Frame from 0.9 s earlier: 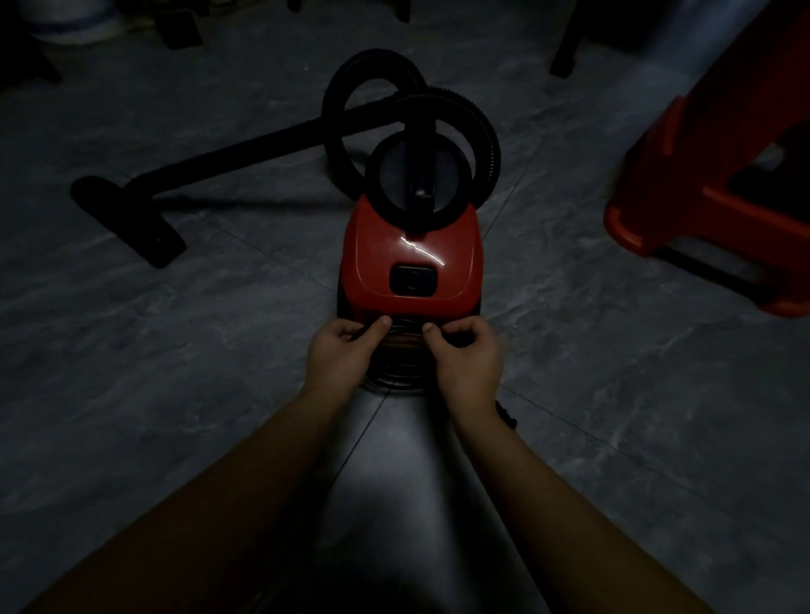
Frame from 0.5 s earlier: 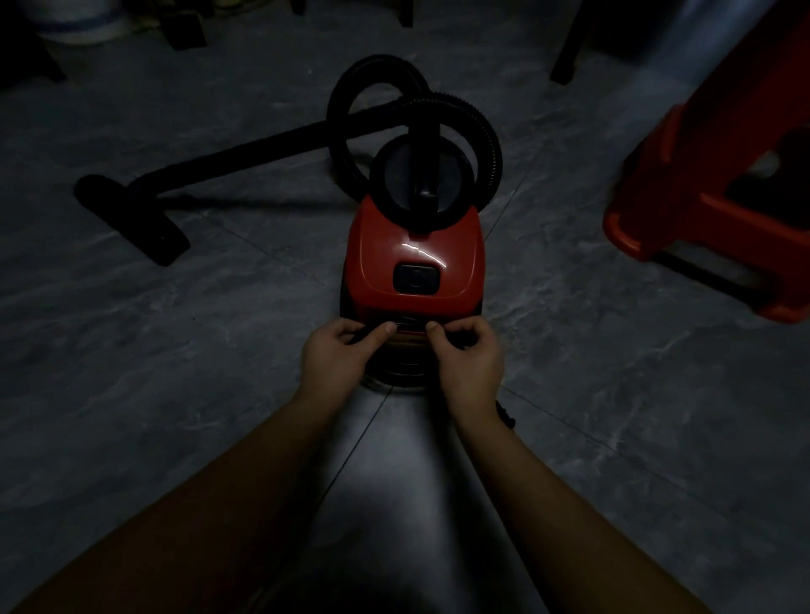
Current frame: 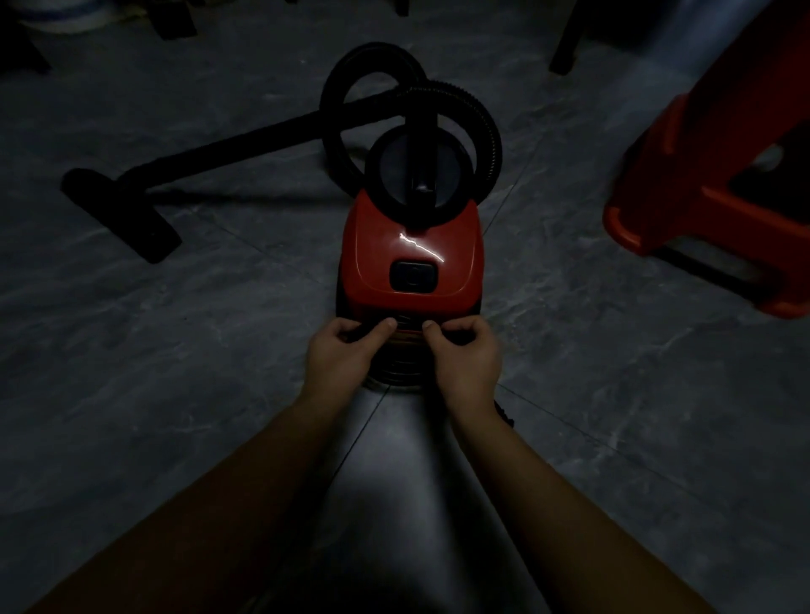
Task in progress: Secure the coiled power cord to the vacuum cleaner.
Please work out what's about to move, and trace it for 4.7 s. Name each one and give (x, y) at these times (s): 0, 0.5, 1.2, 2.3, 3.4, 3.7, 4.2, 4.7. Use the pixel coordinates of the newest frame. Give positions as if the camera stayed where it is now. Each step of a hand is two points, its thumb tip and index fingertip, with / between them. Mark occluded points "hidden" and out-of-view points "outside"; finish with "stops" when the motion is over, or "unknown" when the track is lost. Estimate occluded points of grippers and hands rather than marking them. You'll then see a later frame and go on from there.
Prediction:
coiled black power cord: (404, 358) (403, 354) (402, 354) (405, 351) (408, 348) (408, 348) (407, 346) (407, 341)
left hand: (390, 320)/(373, 328) (400, 313)/(371, 324) (399, 314)/(370, 318) (371, 332)/(377, 311) (386, 328)/(374, 316) (383, 326)/(375, 312) (379, 325)/(376, 309) (377, 322)/(378, 308)
right hand: (428, 320)/(442, 327) (430, 314)/(439, 325) (421, 312)/(438, 319) (442, 332)/(442, 327) (442, 326)/(446, 323) (442, 326)/(445, 320) (435, 322)/(437, 319) (439, 317)/(439, 313)

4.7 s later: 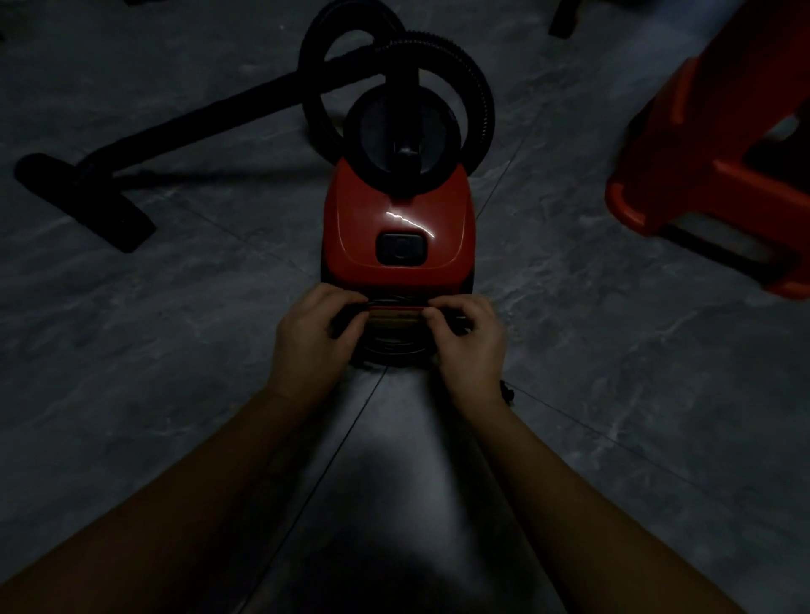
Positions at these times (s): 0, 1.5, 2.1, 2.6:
left hand: (361, 316)/(362, 301) (352, 320)/(351, 299) (352, 332)/(349, 298) (355, 334)/(347, 300)
right hand: (428, 309)/(429, 304) (438, 312)/(442, 301) (439, 332)/(453, 312) (451, 329)/(456, 303)

